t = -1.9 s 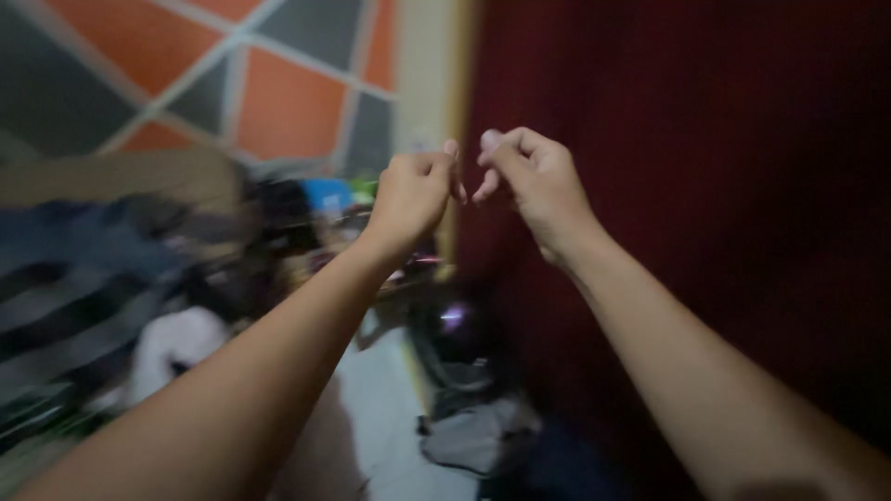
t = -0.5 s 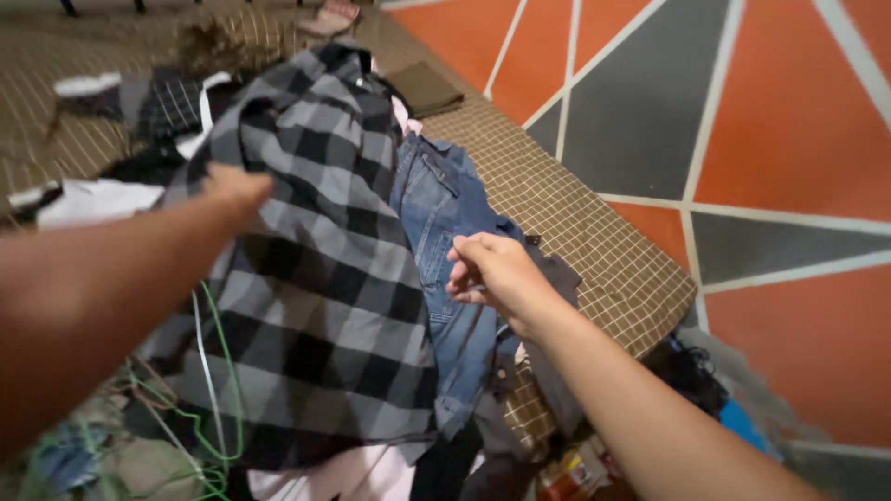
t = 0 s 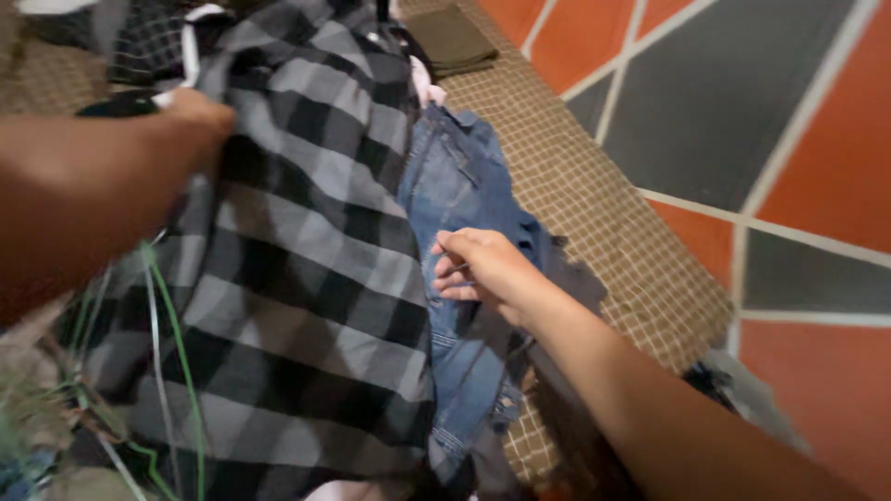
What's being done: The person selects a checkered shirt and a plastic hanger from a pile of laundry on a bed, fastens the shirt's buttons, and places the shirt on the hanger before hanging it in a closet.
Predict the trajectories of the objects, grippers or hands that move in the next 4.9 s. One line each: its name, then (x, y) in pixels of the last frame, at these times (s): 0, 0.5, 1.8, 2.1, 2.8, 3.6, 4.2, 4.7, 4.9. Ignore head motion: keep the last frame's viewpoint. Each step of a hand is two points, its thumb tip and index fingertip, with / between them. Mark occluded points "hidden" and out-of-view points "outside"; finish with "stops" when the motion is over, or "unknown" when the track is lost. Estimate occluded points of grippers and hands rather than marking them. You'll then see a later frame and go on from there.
black and gray checkered shirt: (299, 257) (351, 283) (422, 344) (412, 231) (286, 298) (361, 421) (395, 358) (405, 350) (414, 374)
left hand: (201, 136)/(185, 127) (476, 374)/(486, 373) (379, 201)/(403, 186) outside outside (207, 362)/(191, 356) outside outside outside
right hand: (445, 235)/(439, 254) (404, 176)/(410, 180) (447, 207)/(438, 134) outside (569, 140)/(562, 124) (408, 250)/(407, 246) (367, 321)/(366, 256) (351, 391)/(363, 331) (348, 410)/(365, 351)

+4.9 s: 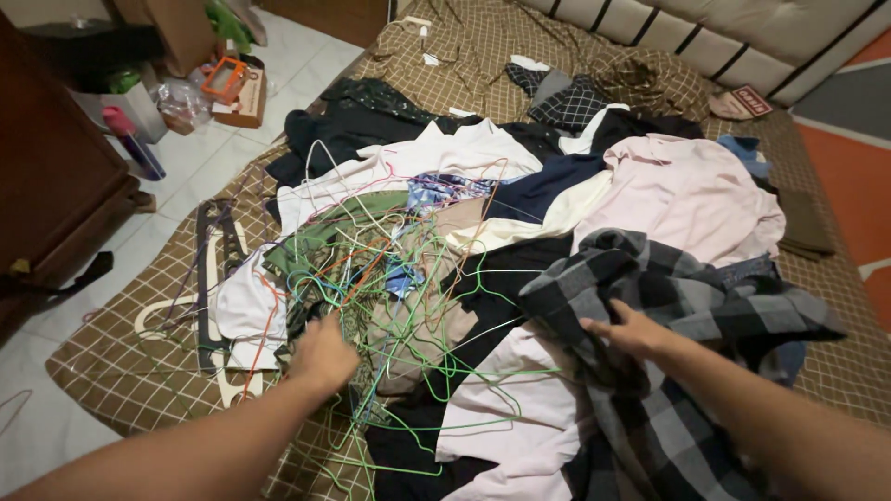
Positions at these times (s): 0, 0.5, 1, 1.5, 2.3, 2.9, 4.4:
black and gray checkered shirt: (668, 348) (701, 347) (737, 338) (751, 324) (662, 314) (657, 315) (675, 291)
cream plastic hanger: (199, 309) (199, 309) (199, 309) (199, 309) (199, 309) (199, 309) (373, 231)
left hand: (348, 347)/(334, 320) (481, 292)/(469, 271) (557, 344)/(536, 324) (457, 341)/(456, 338) (242, 327)/(248, 343) (152, 267)/(160, 299) (435, 215)/(418, 221)
right hand: (585, 321)/(614, 301) (593, 307)/(624, 287) (645, 296)/(672, 282) (642, 307)/(676, 293) (555, 302)/(604, 266) (558, 291)/(614, 263) (559, 302)/(597, 277)

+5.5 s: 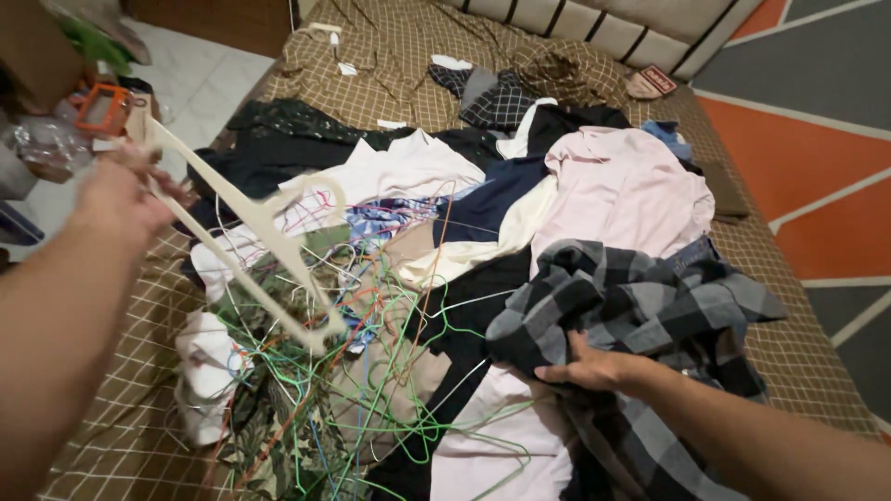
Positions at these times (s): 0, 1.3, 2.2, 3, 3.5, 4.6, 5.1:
black and gray checkered shirt: (640, 334) (633, 401) (585, 369) (659, 398) (656, 413) (670, 368) (729, 395)
cream plastic hanger: (251, 223) (814, 435) (743, 426) (768, 457) (720, 447) outside (868, 500)
left hand: (145, 156)/(144, 154) (531, 234)/(544, 248) (567, 200)/(552, 193) (825, 217)/(792, 194) (595, 330)/(605, 248) (665, 39)/(678, 25) (795, 29)/(834, 8)
right hand: (537, 370)/(576, 330) (834, 291)/(713, 284) (741, 398)/(728, 405) (729, 354)/(715, 350) (673, 313)/(663, 318) (719, 372)/(705, 359) (708, 301)/(703, 306)

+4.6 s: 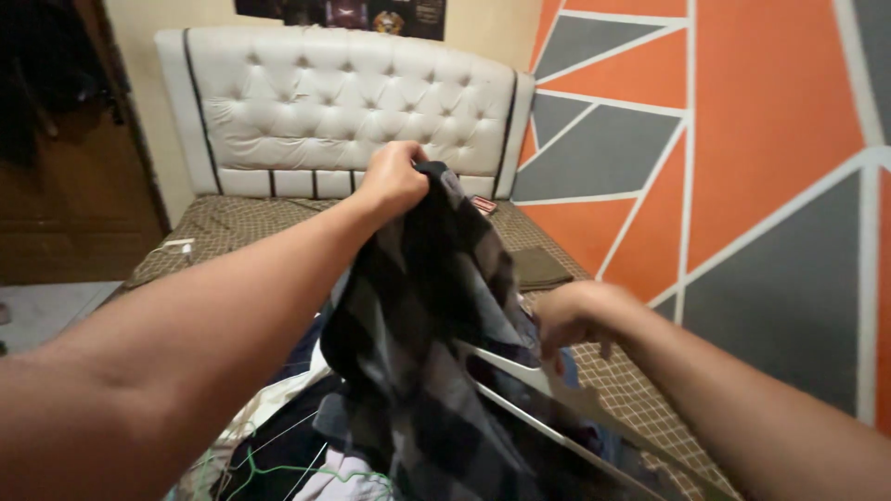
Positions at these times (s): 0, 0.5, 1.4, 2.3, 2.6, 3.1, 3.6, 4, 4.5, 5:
black and gray checkered shirt: (432, 341) (443, 336) (503, 342) (464, 346) (504, 311) (490, 262) (431, 326) (392, 316) (410, 303) (453, 329)
cream plastic hanger: (564, 404) (530, 365) (516, 383) (529, 255) (586, 157) (531, 33) (412, 97) (451, 127) (457, 99) (455, 215)
left hand: (420, 177)/(426, 168) (466, 158)/(480, 144) (539, 282)/(547, 263) (455, 225)/(460, 211) (496, 149)/(506, 134) (436, 59)/(451, 40) (342, 149)/(355, 135) (362, 162)/(384, 150) (363, 140)/(386, 133) (364, 186)/(384, 175)
right hand: (543, 355)/(539, 352) (513, 311)/(520, 316) (532, 284)/(515, 287) (661, 312)/(647, 310) (535, 420)/(564, 390) (578, 298)/(556, 293) (529, 324)/(536, 314) (481, 367)/(494, 342) (539, 354)/(559, 340) (565, 240)/(560, 249)

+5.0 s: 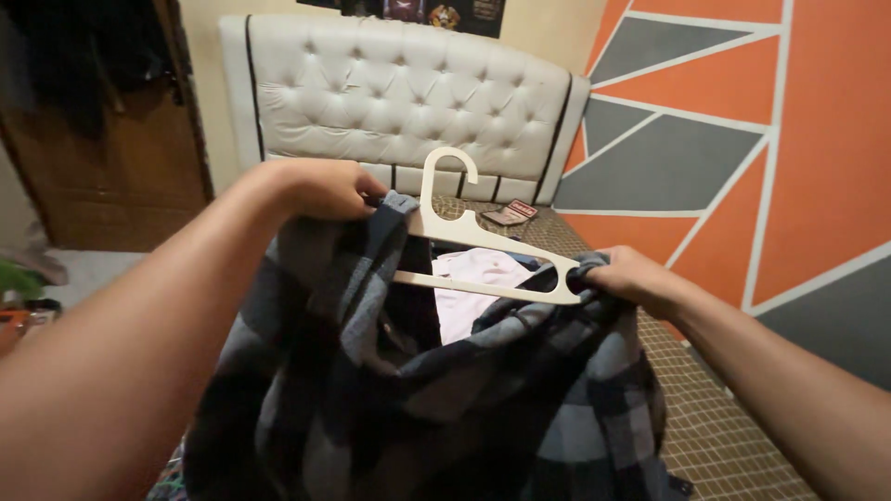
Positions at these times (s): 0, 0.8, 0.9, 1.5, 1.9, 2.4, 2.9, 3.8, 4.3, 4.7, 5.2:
black and gray checkered shirt: (432, 390) (426, 391) (427, 390) (455, 385) (470, 370) (610, 279) (477, 391) (476, 350) (458, 356) (465, 341) (464, 350)
cream plastic hanger: (459, 248) (451, 273) (445, 265) (481, 261) (493, 249) (657, 11) (381, 350) (358, 300) (359, 324) stops
left hand: (366, 214)/(390, 201) (342, 247)/(372, 230) (343, 247)/(366, 225) (401, 256)/(418, 235) (425, 253)/(426, 230) (612, 77)/(613, 79) (402, 399)/(374, 401) (373, 363)/(357, 341) (329, 319)/(315, 301) (342, 270)/(330, 260) (304, 286)/(294, 278)
right hand: (580, 277)/(575, 284) (553, 279)/(559, 279) (547, 293)/(546, 270) (553, 221)/(556, 219) (530, 235)/(538, 233) outside (463, 339)/(459, 317) (578, 358)/(576, 334) (618, 429)/(616, 425) (665, 358)/(669, 354) (609, 385)/(613, 378)

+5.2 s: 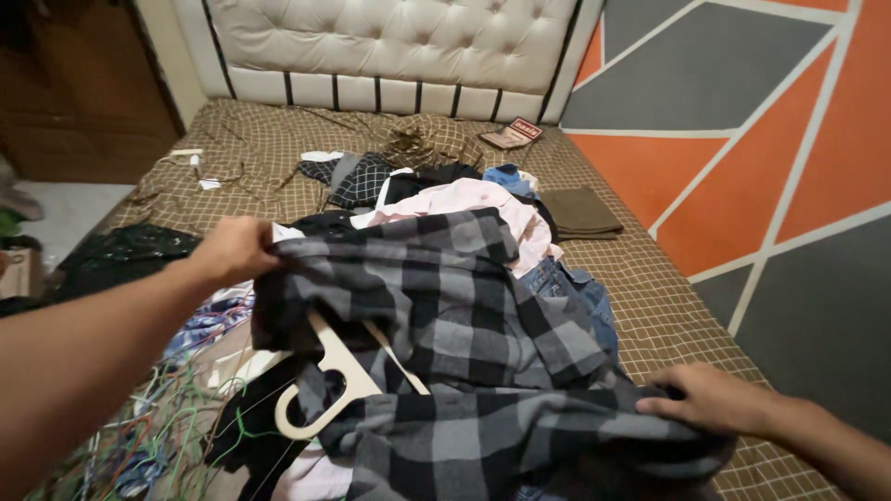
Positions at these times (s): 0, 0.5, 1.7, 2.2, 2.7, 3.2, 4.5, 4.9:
black and gray checkered shirt: (466, 355) (472, 370) (474, 348) (467, 346) (473, 363) (449, 346) (426, 347) (421, 342)
left hand: (276, 264)/(263, 253) (393, 291)/(396, 271) (379, 251)/(371, 237) (345, 308)/(350, 277) (330, 296)/(330, 279) (374, 296)/(377, 260) (393, 324)/(400, 346) (381, 297)/(376, 293)
right hand: (635, 411)/(636, 395) (609, 342)/(609, 329) (579, 271)/(570, 246) (520, 347)/(528, 302) (618, 285)/(618, 269) (431, 392)/(437, 368) (405, 337)/(406, 337) (411, 313)/(416, 309)

